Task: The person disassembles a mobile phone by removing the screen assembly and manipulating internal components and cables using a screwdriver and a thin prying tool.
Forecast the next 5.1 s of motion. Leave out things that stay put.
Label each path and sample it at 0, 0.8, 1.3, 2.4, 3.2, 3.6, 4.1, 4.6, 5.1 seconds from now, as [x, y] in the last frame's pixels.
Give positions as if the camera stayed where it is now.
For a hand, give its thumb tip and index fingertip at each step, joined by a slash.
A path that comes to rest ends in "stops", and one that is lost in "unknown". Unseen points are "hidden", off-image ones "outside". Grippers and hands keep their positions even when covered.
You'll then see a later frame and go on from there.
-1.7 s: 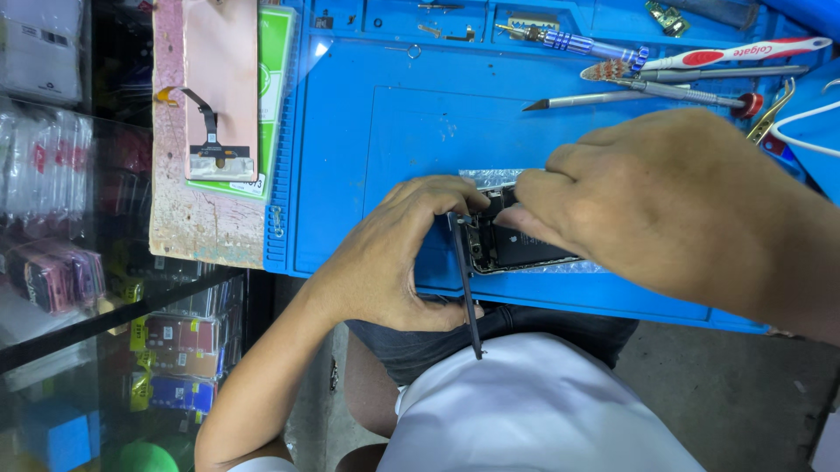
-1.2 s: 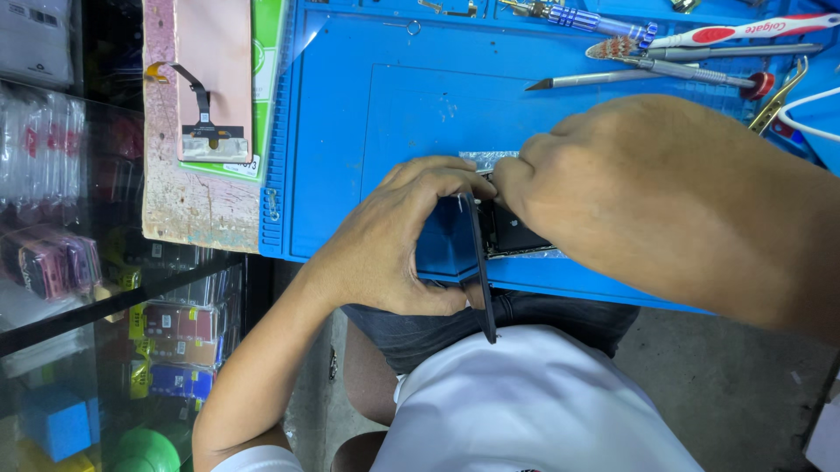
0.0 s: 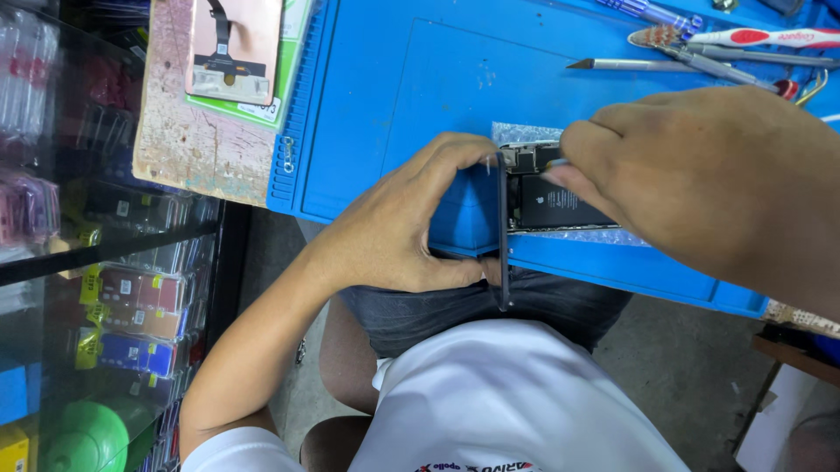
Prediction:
gold precision screwdriver: [584, 148] [599, 157] [599, 158] hidden outside outside outside stops
black phone screen assembly: [500, 228] [492, 224] [488, 226] [474, 244] [475, 256] [474, 240] stops
left hand: [489, 277]/[497, 151] [485, 270]/[497, 147] [483, 273]/[498, 151] [489, 276]/[493, 161] [493, 288]/[492, 173] stops
right hand: [568, 190]/[620, 176] [594, 176]/[602, 157] [591, 180]/[604, 158] [601, 224]/[580, 193] outside outside outside outside outside

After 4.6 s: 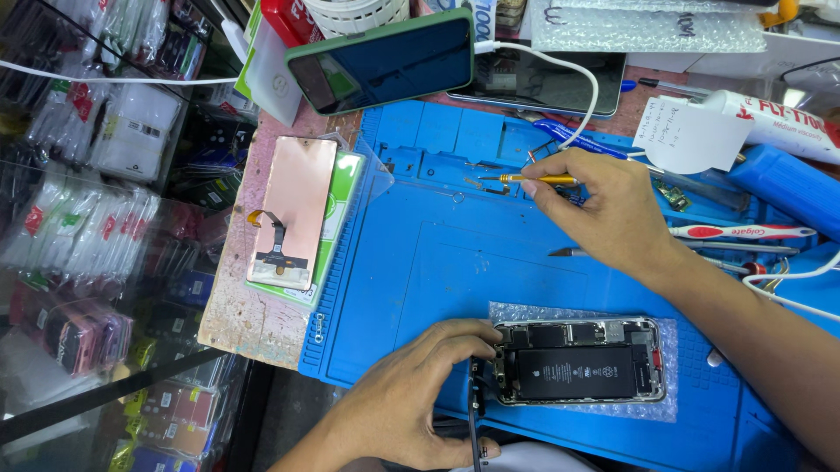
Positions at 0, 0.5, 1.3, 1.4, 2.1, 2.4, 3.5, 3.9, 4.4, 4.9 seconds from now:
gold precision screwdriver: [541, 180] [544, 179] [548, 178] [548, 177] [553, 179] [551, 176] [547, 176] [556, 175] [602, 286] [593, 332]
left hand: [493, 457]/[489, 352] [493, 458]/[490, 353] [492, 455]/[489, 352] [491, 456]/[489, 351] [489, 449]/[484, 341] [488, 449]/[484, 342] [492, 450]/[487, 342] [493, 449]/[488, 339] [487, 434]/[487, 326] [487, 434]/[487, 323]
right hand: [530, 186]/[533, 173] [532, 184]/[538, 171] [537, 183]/[541, 169] [539, 183]/[542, 168] [536, 179]/[541, 167] [536, 175]/[542, 165] [535, 176]/[541, 165] [549, 172]/[555, 166] [594, 286]/[601, 271] [587, 338]/[591, 325]

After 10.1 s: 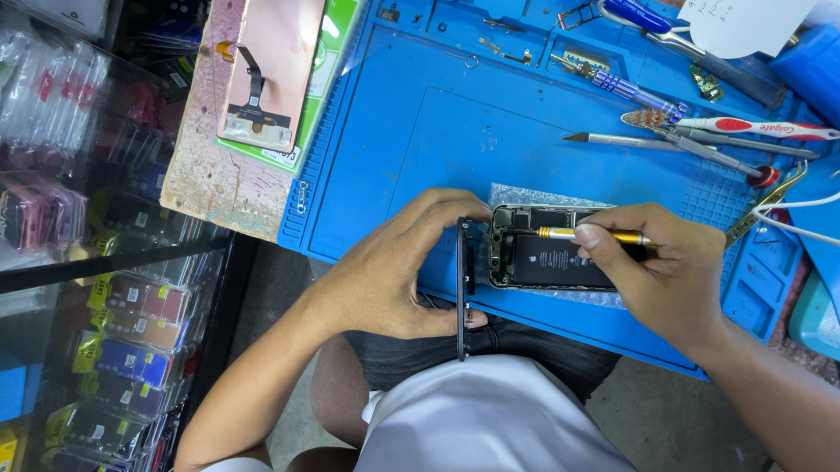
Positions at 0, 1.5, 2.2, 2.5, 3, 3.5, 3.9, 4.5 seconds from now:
gold precision screwdriver: [588, 235] [563, 245] hidden hidden hidden hidden [556, 208] [634, 127]
right hand: [587, 231]/[589, 225] [556, 256]/[571, 247] [540, 256]/[547, 232] [546, 251]/[541, 226] [544, 244]/[545, 226] [528, 252]/[535, 235] [534, 230]/[548, 214] [622, 131]/[642, 114]

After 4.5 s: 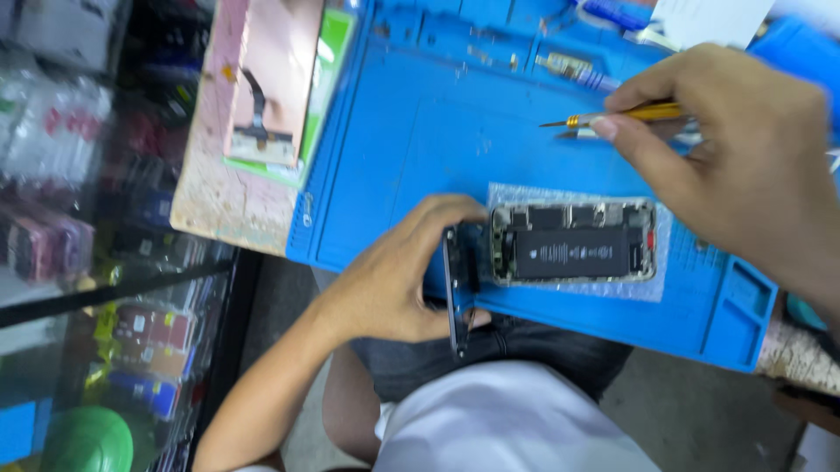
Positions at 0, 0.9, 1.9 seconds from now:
gold precision screwdriver: [619, 117] [569, 224] hidden
black phone screen assembly: [455, 288] [458, 310] [469, 298]
right hand: [609, 121]/[627, 104] [562, 240]/[572, 222] [539, 267]/[521, 241]

